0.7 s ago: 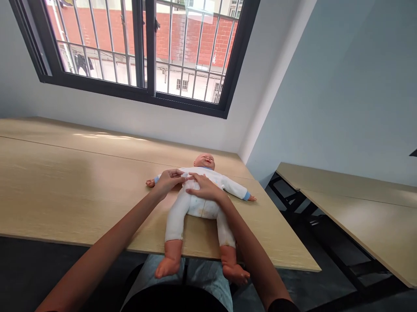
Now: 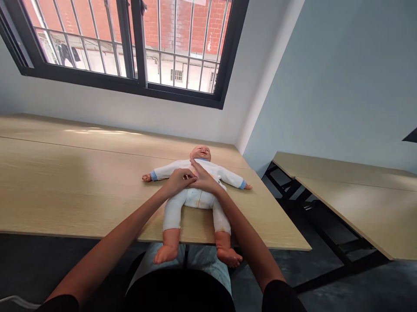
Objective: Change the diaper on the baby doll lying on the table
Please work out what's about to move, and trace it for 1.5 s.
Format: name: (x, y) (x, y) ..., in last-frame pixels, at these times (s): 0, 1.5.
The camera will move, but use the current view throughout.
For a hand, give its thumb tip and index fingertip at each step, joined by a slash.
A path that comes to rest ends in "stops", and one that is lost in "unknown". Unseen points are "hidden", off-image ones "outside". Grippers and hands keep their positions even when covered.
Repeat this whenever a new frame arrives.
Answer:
left hand: (197, 180)/(197, 184) (190, 199)/(186, 198)
right hand: (183, 188)/(188, 157) (212, 202)/(215, 201)

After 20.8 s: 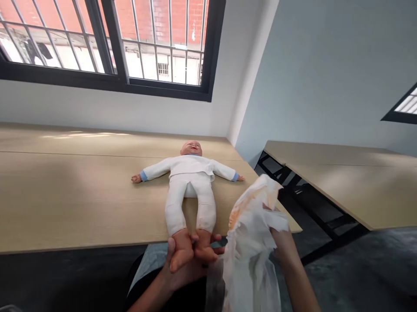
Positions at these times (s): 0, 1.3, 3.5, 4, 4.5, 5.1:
white disposable diaper: (251, 247) (247, 255) hidden hidden (195, 228) (195, 228)
left hand: (172, 238)/(197, 239) (176, 189)/(193, 187) (179, 232)/(197, 235) (194, 237)/(213, 239) (182, 236)/(213, 235) (165, 238)/(164, 254)
right hand: (262, 205)/(258, 209) (221, 226)/(215, 208) unknown

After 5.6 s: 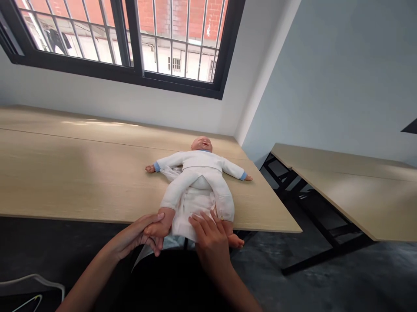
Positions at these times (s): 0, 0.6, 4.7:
white disposable diaper: (197, 208) (200, 180) hidden
left hand: (169, 216)/(165, 235) (181, 226)/(174, 240) unknown
right hand: (199, 231)/(187, 220) (198, 154)/(200, 156) unknown

